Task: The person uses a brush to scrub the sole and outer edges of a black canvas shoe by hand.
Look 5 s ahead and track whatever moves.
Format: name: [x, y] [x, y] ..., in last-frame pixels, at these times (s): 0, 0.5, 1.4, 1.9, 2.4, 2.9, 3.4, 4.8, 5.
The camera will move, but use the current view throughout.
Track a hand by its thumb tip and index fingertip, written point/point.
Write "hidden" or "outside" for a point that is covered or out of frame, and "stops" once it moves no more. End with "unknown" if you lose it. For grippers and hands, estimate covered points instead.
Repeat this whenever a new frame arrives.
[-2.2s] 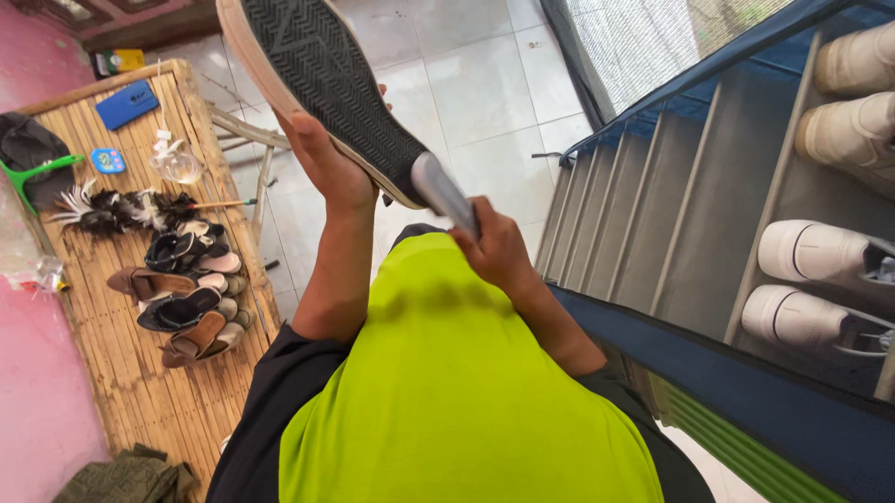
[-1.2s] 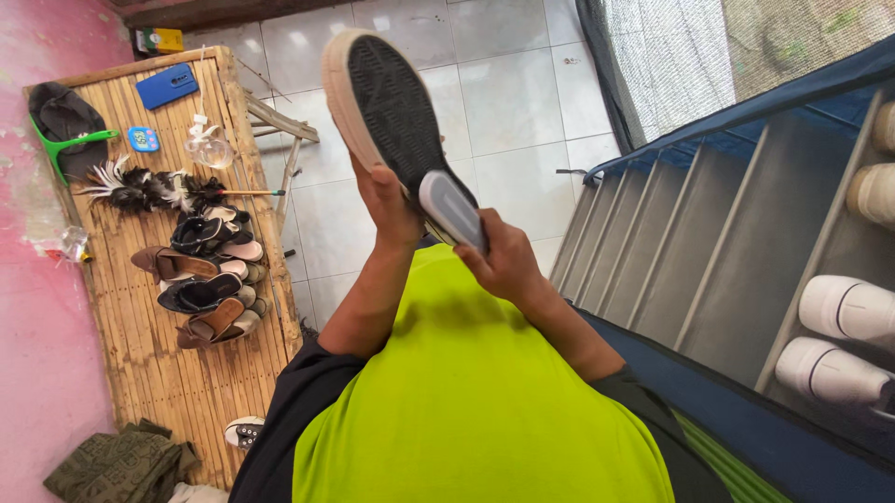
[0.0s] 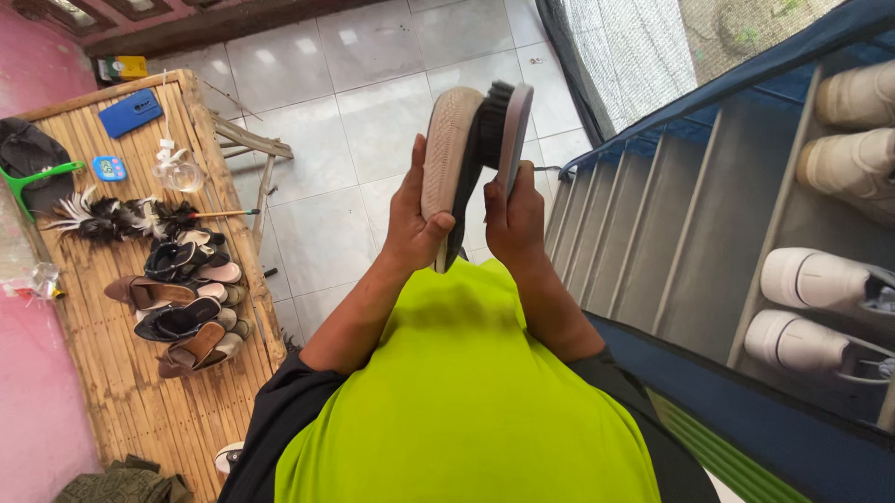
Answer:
black canvas shoe: [452, 170] [431, 178] [400, 181] [408, 196] [392, 199] [405, 188] [425, 176] [279, 134] [303, 141]
grey scrubbing brush: [509, 137] [461, 180] [432, 178] [434, 188] [432, 162] [427, 197] [474, 134] [435, 216] [439, 201]
left hand: [443, 223]/[414, 139] [424, 220]/[392, 139] [384, 217]/[362, 142] [394, 226]/[375, 152] [378, 234]/[355, 164] [395, 220]/[367, 151] [416, 216]/[388, 145] [257, 181]/[260, 117] [277, 184]/[272, 123]
right hand: [486, 190]/[494, 193] [452, 225]/[466, 200] [427, 232]/[446, 211] [437, 218]/[457, 204] [428, 214]/[447, 201] [435, 221]/[452, 202] [466, 177]/[484, 177] [442, 234]/[462, 224] [440, 234]/[458, 225]

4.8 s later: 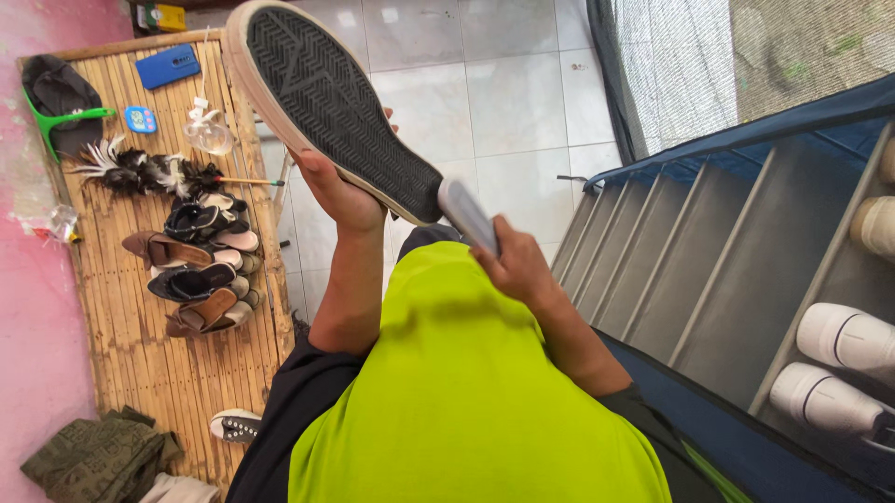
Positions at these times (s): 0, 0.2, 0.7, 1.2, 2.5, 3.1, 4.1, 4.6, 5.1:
black canvas shoe: [333, 117] [355, 127] [385, 132] [399, 137] [453, 172] [447, 175] [370, 132] [414, 157] [462, 175]
grey scrubbing brush: [468, 217] [475, 202] [460, 210] [460, 197] [505, 133] [502, 154] [460, 255] [456, 229] [516, 128]
left hand: [307, 163]/[313, 96] [326, 168]/[324, 104] [373, 185]/[340, 111] [388, 184]/[353, 116] [451, 217]/[418, 138] [414, 198]/[428, 137] [308, 144]/[383, 108] [366, 177]/[413, 136] [426, 196]/[441, 137]
right hand: [474, 236]/[494, 229] [471, 236]/[489, 229] [460, 241]/[473, 228] [461, 220]/[478, 214] [491, 181]/[501, 176] [494, 190]/[522, 183] [477, 270]/[497, 245] [474, 230]/[497, 215] [504, 169]/[537, 163]

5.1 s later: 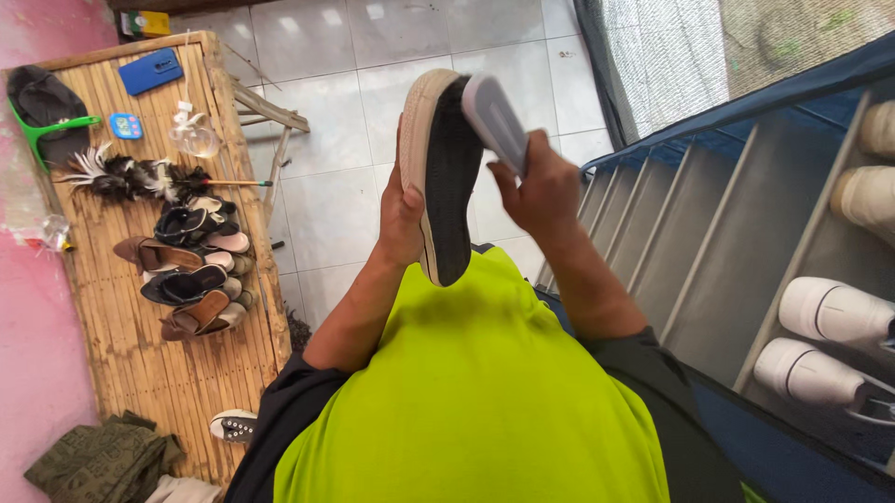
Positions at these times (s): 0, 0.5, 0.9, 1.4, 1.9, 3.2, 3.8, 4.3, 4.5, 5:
black canvas shoe: [441, 173] [452, 177] [452, 179] [445, 185] [435, 189] [435, 185] [425, 190] [379, 190] [340, 173] [264, 137]
grey scrubbing brush: [495, 123] [492, 139] [500, 133] [479, 161] [465, 171] [457, 196] [474, 160] [412, 180] [389, 153] [307, 140]
left hand: [404, 197]/[419, 136] [430, 208]/[417, 125] [437, 212]/[417, 130] [429, 213]/[411, 133] [415, 215]/[401, 136] [415, 220]/[403, 138] [405, 217]/[387, 141] [359, 217]/[346, 149] [320, 202]/[310, 134] [226, 157]/[241, 88]
right hand: [485, 165]/[518, 157] [475, 189]/[491, 169] [491, 172]/[509, 170] [470, 206]/[488, 181] [472, 202]/[487, 195] [467, 222]/[481, 210] [471, 190]/[489, 187] [412, 229]/[429, 204] [390, 187]/[411, 181] [296, 186]/[318, 167]

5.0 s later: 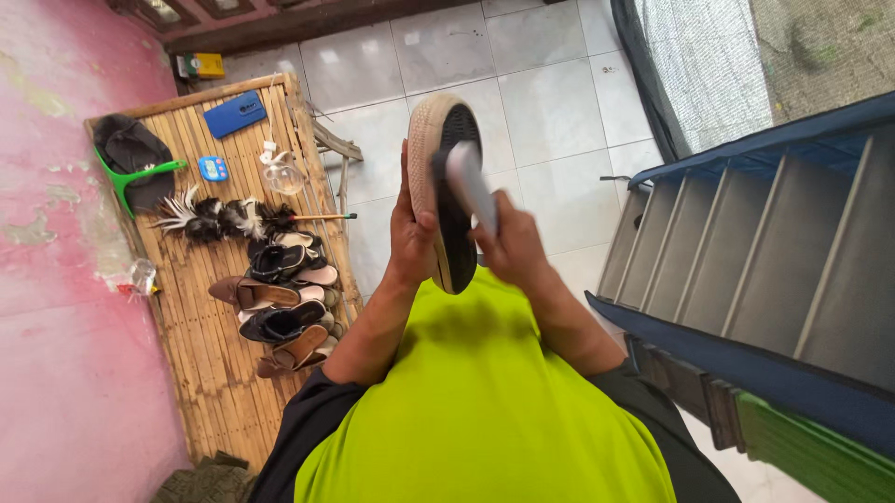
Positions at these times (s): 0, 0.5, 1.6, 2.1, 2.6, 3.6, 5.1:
black canvas shoe: [442, 189] [462, 188] [620, 167] [633, 132] [619, 120] [655, 147] [590, 178]
grey scrubbing brush: [471, 186] [509, 170] [631, 215] [653, 225] [669, 234] [679, 196] [617, 142]
left hand: [423, 214]/[406, 141] [446, 213]/[434, 136] [615, 208]/[571, 127] [624, 171]/[598, 110] [607, 159]/[587, 104] [656, 197]/[615, 137] [591, 212]/[535, 146]
right hand: [463, 233]/[481, 211] [503, 202]/[520, 205] [629, 254]/[637, 232] [666, 248]/[675, 237] [682, 251]/[693, 243] [684, 224]/[702, 212] [610, 185]/[623, 171]

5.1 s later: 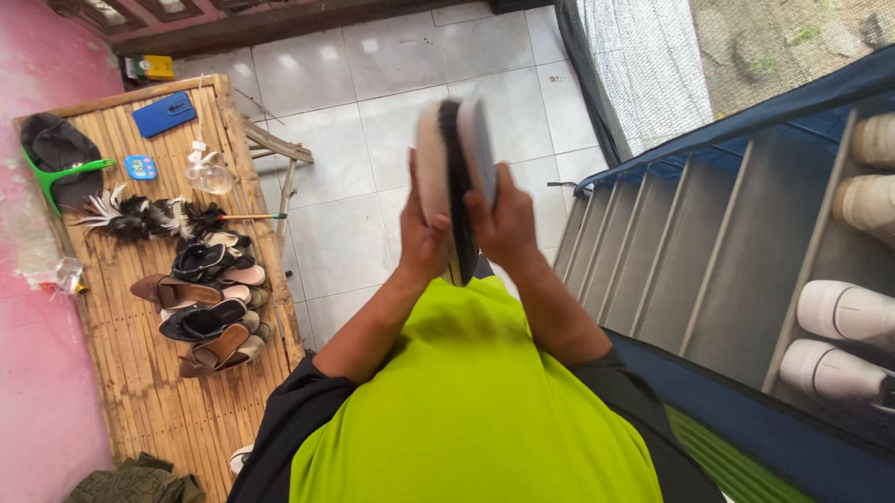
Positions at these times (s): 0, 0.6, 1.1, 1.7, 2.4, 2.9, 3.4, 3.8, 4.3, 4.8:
black canvas shoe: [445, 184] [315, 195] [308, 228] [299, 249] [307, 214] [281, 159] [389, 162] [367, 139] [385, 186] [282, 117]
grey scrubbing brush: [474, 151] [392, 235] [355, 205] [323, 174] [347, 181] [353, 248] [424, 211] [430, 220] [434, 158] [397, 225]
left hand: [433, 219]/[401, 151] [288, 229]/[277, 180] [296, 250]/[277, 195] [274, 265]/[266, 201] [275, 236]/[285, 166] [244, 190]/[265, 134] [376, 204]/[363, 135] [347, 183]/[339, 120] [357, 225]/[370, 152] [234, 147]/[267, 95]
right hand: [465, 193]/[485, 180] [398, 264]/[411, 250] [355, 236]/[373, 226] [324, 218]/[348, 211] [334, 228]/[364, 223] [342, 283]/[375, 277] [413, 249]/[439, 238] [425, 257]/[449, 248] [414, 200]/[439, 197] [391, 258]/[417, 252]

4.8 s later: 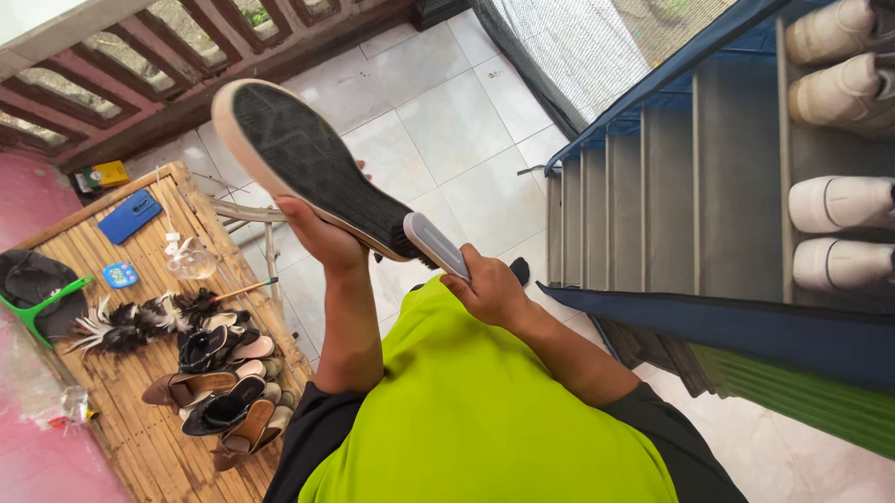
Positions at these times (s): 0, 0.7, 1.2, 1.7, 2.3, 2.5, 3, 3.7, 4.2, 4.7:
black canvas shoe: [313, 170] [301, 171] [403, 210] [330, 183] [418, 209] [336, 178] [429, 217] [362, 180] [340, 212] [319, 203]
grey scrubbing brush: [435, 246] [436, 240] [439, 184] [443, 243] [451, 178] [412, 252] [459, 171] [421, 245] [403, 215] [405, 250]
left hand: [281, 209]/[292, 156] [265, 218]/[288, 154] [388, 242]/[370, 183] [302, 216]/[312, 167] [410, 234]/[397, 174] [316, 215]/[319, 161] [420, 243]/[404, 183] [343, 226]/[348, 174] [309, 245]/[318, 191] [293, 241]/[302, 188]
right hand: [440, 278]/[460, 266] [441, 272]/[461, 264] [438, 226]/[460, 220] [447, 274]/[467, 264] [447, 218]/[467, 210] [416, 285]/[437, 267] [457, 207]/[480, 198] [426, 277]/[445, 257] [405, 253]/[429, 233] [409, 281]/[433, 265]

